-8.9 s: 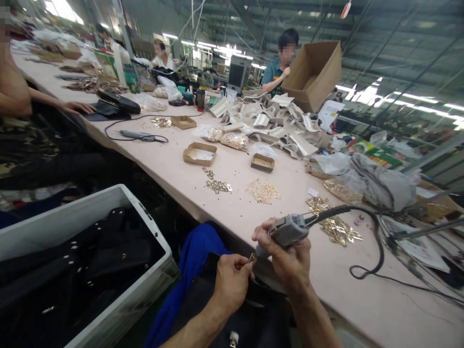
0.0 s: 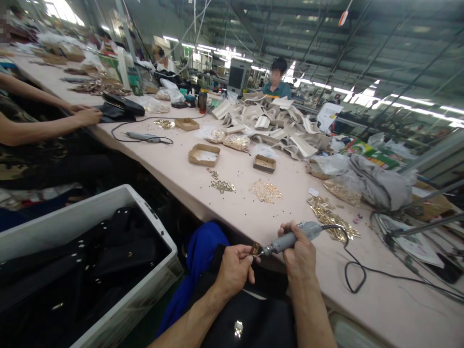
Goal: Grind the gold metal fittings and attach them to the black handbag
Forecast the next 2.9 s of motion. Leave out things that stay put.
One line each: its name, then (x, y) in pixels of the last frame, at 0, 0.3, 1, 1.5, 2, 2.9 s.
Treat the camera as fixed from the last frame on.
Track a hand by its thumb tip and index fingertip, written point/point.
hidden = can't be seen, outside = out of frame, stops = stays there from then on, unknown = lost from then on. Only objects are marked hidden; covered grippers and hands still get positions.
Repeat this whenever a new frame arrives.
grey corded rotary tool: (292, 238) (292, 239) (298, 240) (295, 246) (280, 249) (332, 241)
gold metal fitting: (255, 249) (255, 251) (256, 251) (257, 252) (261, 258) (270, 273)
left hand: (253, 258)/(259, 255) (253, 258)/(259, 255) (255, 255)/(259, 257) (256, 257)/(261, 262) (257, 262)/(258, 272) (272, 279)/(272, 283)
right hand: (290, 222)/(295, 225) (290, 222)/(295, 225) (295, 223)/(301, 227) (278, 232)/(286, 232) (250, 250)/(267, 238) (330, 223)/(338, 229)

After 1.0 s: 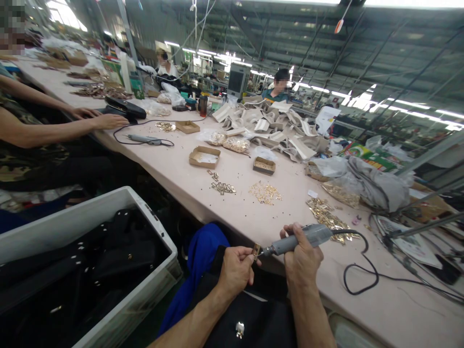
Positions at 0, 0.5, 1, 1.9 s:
grey corded rotary tool: (298, 241) (294, 246) (280, 249) (331, 241)
gold metal fitting: (256, 251) (257, 253) (261, 259) (270, 273)
left hand: (255, 255)/(259, 258) (257, 257)/(261, 263) (258, 263)/(258, 272) (272, 279)/(272, 283)
right hand: (295, 224)/(301, 227) (278, 231)/(286, 232) (251, 249)/(267, 238) (329, 224)/(337, 230)

